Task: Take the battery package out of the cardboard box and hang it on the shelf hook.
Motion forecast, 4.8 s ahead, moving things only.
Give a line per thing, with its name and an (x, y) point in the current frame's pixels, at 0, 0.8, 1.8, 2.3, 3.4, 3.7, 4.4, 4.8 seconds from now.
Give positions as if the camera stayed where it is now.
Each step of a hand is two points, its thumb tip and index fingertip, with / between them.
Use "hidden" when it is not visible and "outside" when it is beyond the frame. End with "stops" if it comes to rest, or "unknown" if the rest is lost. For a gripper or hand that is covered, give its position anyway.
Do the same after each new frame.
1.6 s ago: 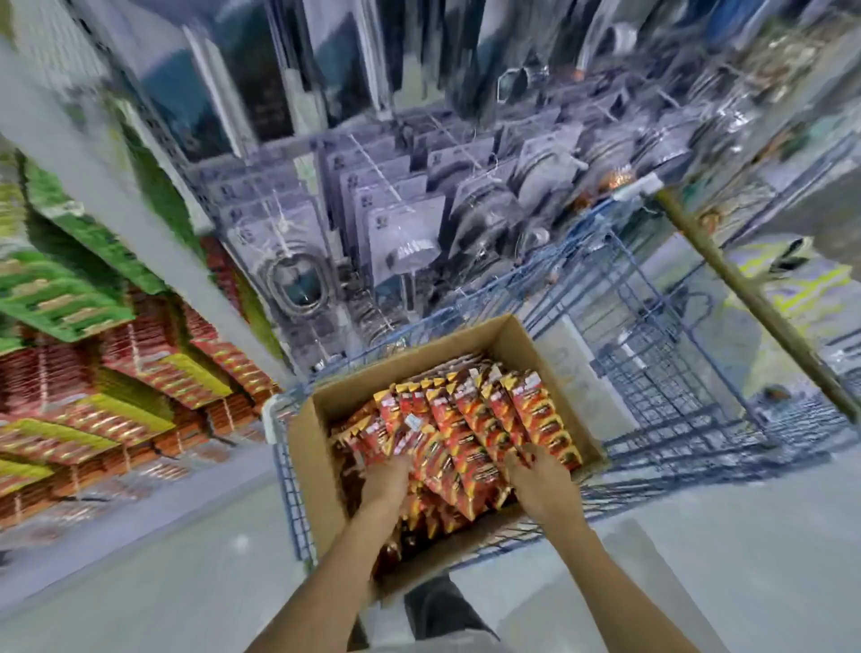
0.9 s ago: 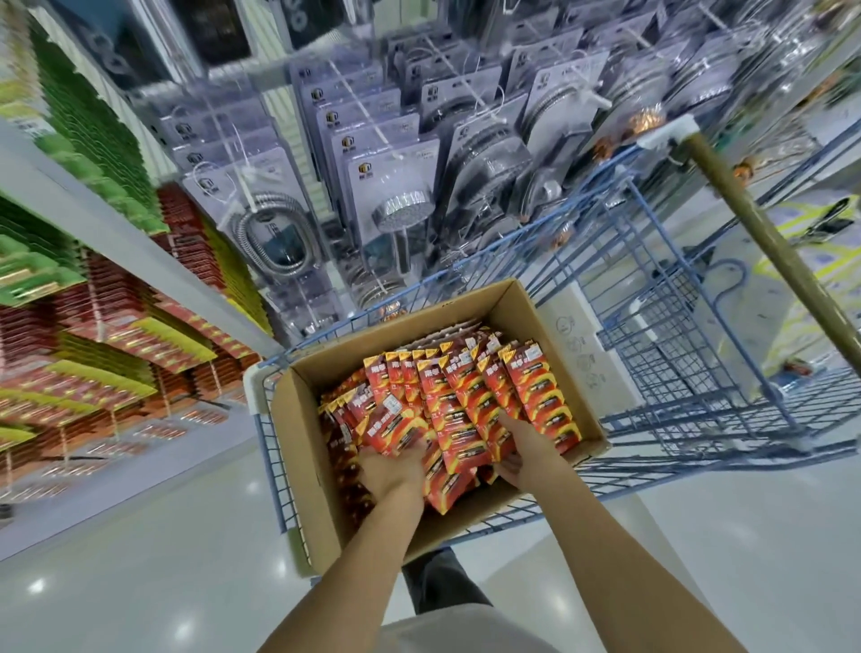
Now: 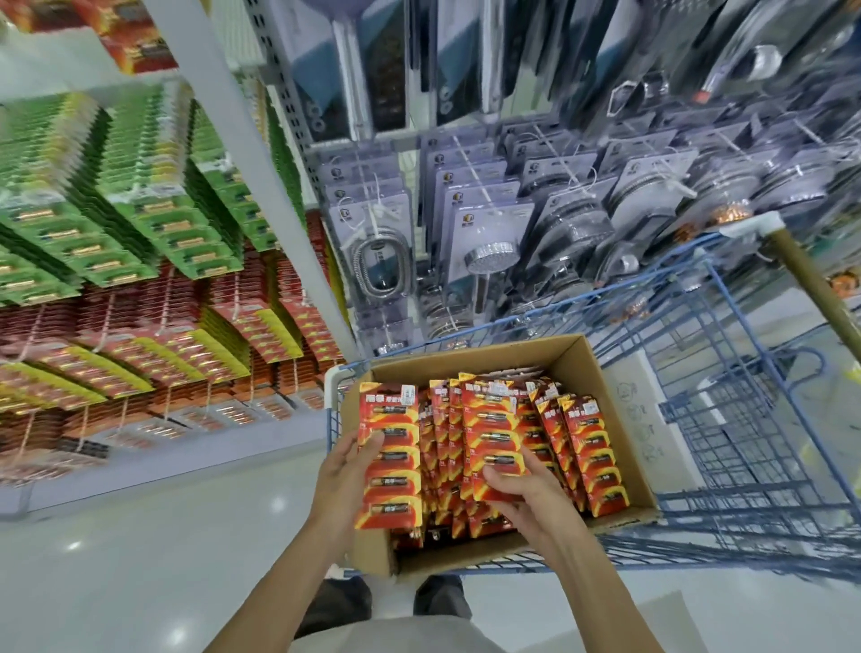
red battery pack: (389, 455) outside outside outside outside outside outside outside
red battery pack: (492, 442) (134, 272) outside outside outside outside outside outside
left hand: (381, 431)/(380, 425) outside outside outside outside outside outside (69, 254)/(93, 237)
right hand: (481, 473)/(492, 445) (67, 232)/(122, 257) outside outside outside outside (123, 175)/(146, 172) (323, 353)/(325, 350)

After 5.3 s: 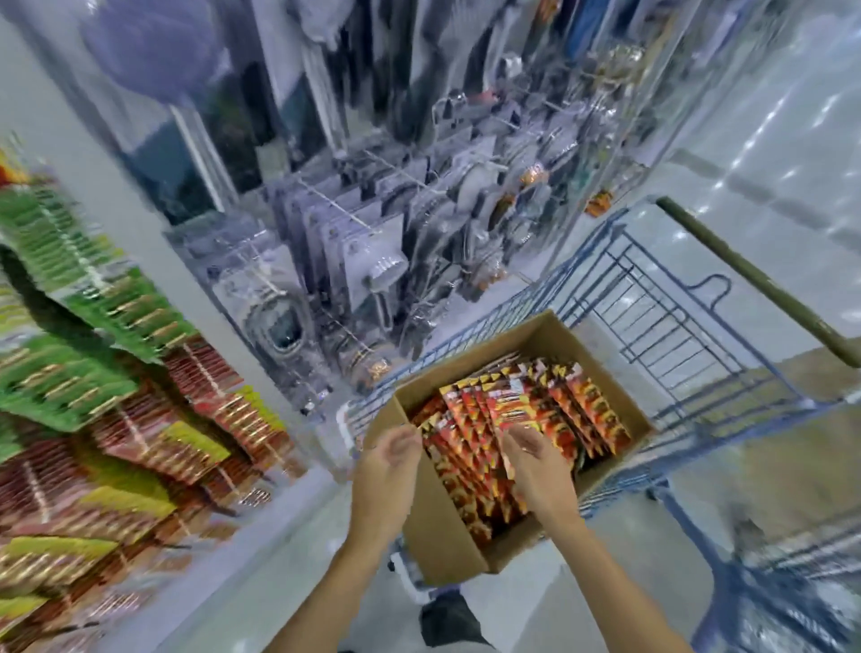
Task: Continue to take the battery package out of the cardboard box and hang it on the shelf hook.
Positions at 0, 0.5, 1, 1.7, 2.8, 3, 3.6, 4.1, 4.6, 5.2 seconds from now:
red battery pack: hidden (472, 423) (464, 415) (402, 423) outside hidden outside outside outside outside
red battery pack: (517, 428) (517, 428) (518, 422) (488, 406) outside outside outside outside outside outside
left hand: (424, 434)/(428, 428) (462, 411)/(468, 426) (450, 413)/(447, 418) (373, 410)/(378, 405) unknown
right hand: (507, 432)/(508, 430) (542, 432)/(548, 430) (512, 426)/(540, 421) (485, 406)/(485, 388) outside outside outside outside outside outside

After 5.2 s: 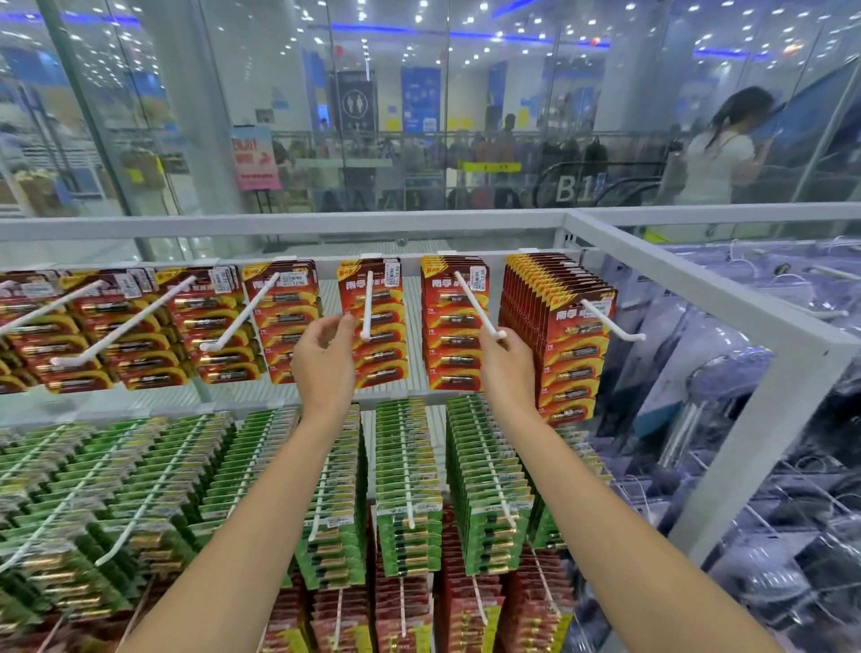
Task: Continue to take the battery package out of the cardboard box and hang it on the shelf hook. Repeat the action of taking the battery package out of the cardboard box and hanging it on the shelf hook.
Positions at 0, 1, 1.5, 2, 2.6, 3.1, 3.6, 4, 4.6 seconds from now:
red battery pack: (374, 323) (372, 305) stops
red battery pack: (456, 324) (452, 304) stops
left hand: (348, 322)/(351, 316) outside outside outside outside outside outside outside outside/(563, 630)
right hand: (484, 330)/(473, 333) outside outside outside outside outside outside outside outside/(725, 652)

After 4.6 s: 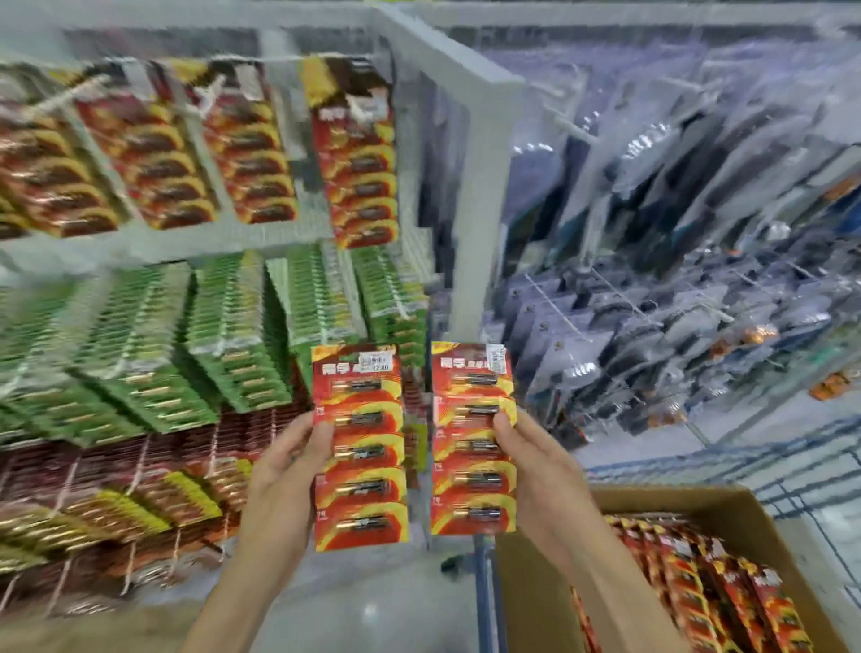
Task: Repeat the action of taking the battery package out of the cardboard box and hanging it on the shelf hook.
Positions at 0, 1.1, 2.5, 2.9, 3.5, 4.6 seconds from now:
red battery pack: (359, 447) outside (108, 159) (118, 150) (124, 146) hidden
red battery pack: (472, 438) (267, 307) (213, 228) (215, 195) (228, 142) hidden
left hand: (329, 417)/(338, 409) outside/(13, 203) (83, 143)/(116, 141) (99, 140)/(131, 147) (106, 147)/(111, 146) (503, 465)/(512, 467)
right hand: (488, 414)/(465, 402) (302, 268)/(270, 265) (259, 187)/(230, 182) (257, 162)/(227, 166) (265, 136)/(249, 158) (638, 541)/(635, 534)

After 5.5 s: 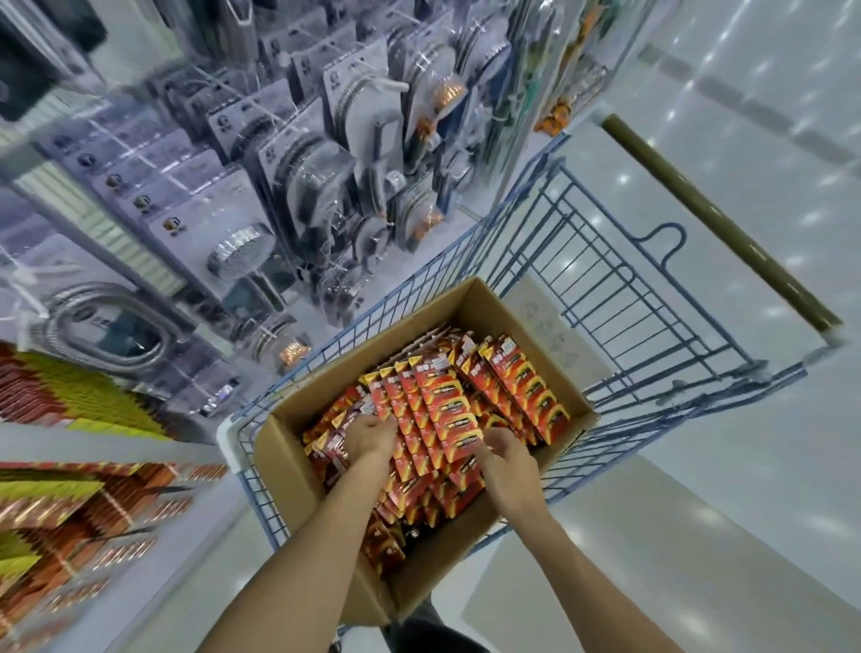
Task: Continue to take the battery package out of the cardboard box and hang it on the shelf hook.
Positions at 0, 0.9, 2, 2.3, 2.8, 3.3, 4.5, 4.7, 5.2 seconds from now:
red battery pack: (387, 438) (273, 504) hidden hidden hidden hidden hidden hidden hidden
red battery pack: (451, 411) (416, 427) outside hidden hidden hidden hidden hidden hidden
left hand: (389, 419)/(388, 431) (238, 501)/(244, 487) unknown
right hand: (477, 436)/(485, 428) (401, 432)/(419, 408) unknown

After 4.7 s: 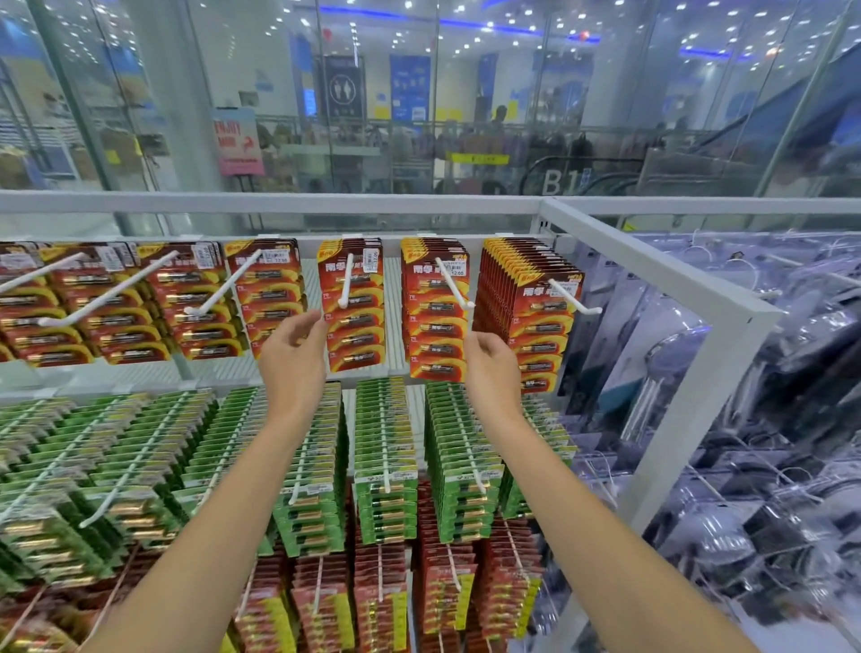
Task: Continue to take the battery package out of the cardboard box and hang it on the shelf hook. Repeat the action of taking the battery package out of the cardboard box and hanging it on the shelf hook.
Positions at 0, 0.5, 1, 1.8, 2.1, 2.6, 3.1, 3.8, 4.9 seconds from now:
red battery pack: hidden hidden outside outside outside outside outside (391, 502) (353, 394)
red battery pack: hidden hidden outside outside outside outside outside (518, 537) (524, 550)
left hand: (321, 322)/(323, 316) (440, 508)/(451, 503) outside outside outside outside outside/(589, 647) (346, 456)/(381, 450) (316, 352)/(344, 348)
right hand: (469, 331)/(461, 337) (589, 553)/(575, 541) outside outside outside outside outside (539, 494)/(512, 505) (536, 504)/(512, 509)

